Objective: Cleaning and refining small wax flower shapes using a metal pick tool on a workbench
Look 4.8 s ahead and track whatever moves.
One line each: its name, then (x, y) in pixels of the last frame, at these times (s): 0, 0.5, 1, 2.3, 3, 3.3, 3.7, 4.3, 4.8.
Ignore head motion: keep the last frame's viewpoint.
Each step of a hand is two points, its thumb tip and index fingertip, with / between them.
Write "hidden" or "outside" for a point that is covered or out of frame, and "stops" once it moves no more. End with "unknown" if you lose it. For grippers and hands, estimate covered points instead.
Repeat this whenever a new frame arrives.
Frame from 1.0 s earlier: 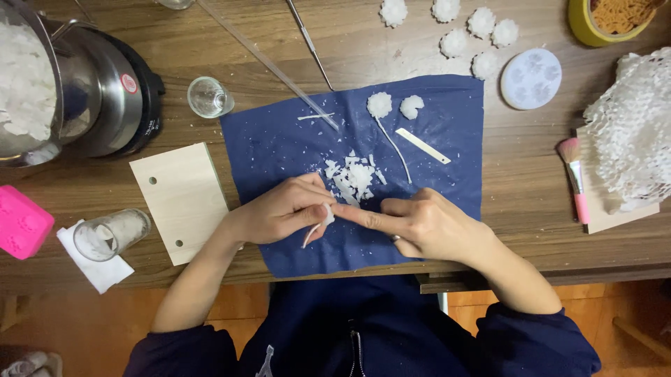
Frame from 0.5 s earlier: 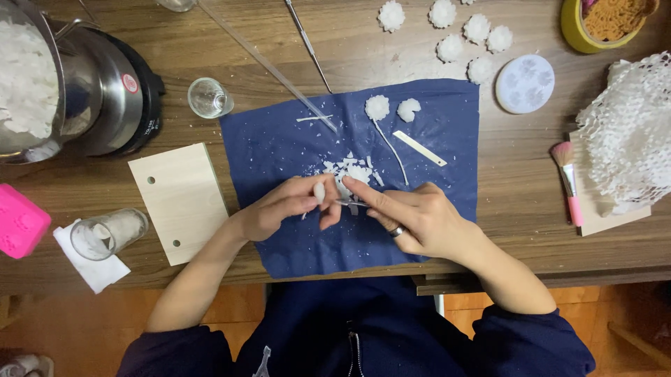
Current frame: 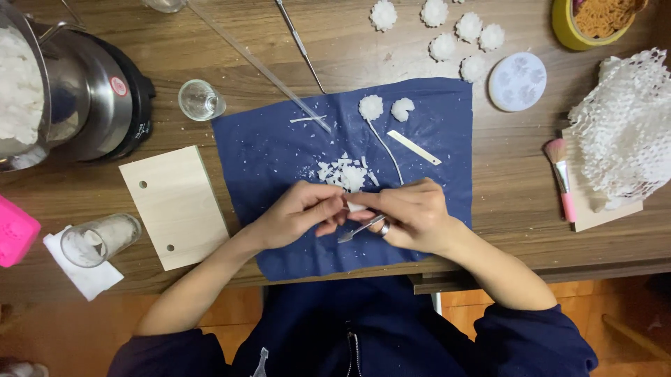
small white wax flower with wick: (355, 205) (352, 199) hidden (352, 199) (360, 196) (358, 206) (355, 219) (345, 202) (317, 200)
metal pick tool: (390, 212) (383, 204) hidden (378, 209) (386, 202) (385, 201) (386, 207) (391, 206) (412, 192)
left hand: (336, 202)/(354, 209) (345, 206)/(343, 217) (349, 215)/(351, 231) (344, 200)/(335, 204) (351, 212)/(356, 228) (358, 224)/(366, 225) (354, 236)/(363, 238) (346, 211)/(350, 187) (325, 210)/(330, 178)
right hand: (359, 217)/(349, 202) (347, 216)/(345, 189) (356, 203)/(342, 208) (354, 208)/(346, 189) (352, 199)/(347, 199) (356, 192)/(352, 218) (365, 216)/(343, 212) (353, 210)/(352, 207) (374, 194)/(367, 188)

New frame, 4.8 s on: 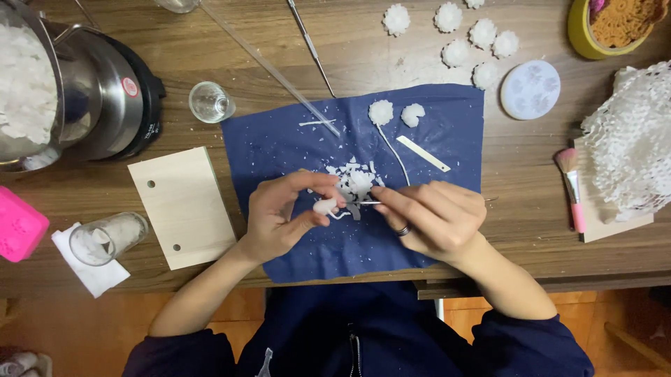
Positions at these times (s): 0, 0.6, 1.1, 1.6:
small white wax flower with wick: (325, 206) (329, 209) (325, 202) (332, 221)
metal pick tool: (421, 201) (418, 210) (406, 211) (412, 220)
left hand: (333, 217)/(339, 184) (345, 224)/(345, 198) (343, 212)/(349, 185) (348, 241)/(352, 208)
right hand: (383, 202)/(376, 195) (389, 211)/(368, 199) (376, 215)/(367, 196) (384, 220)/(374, 232)

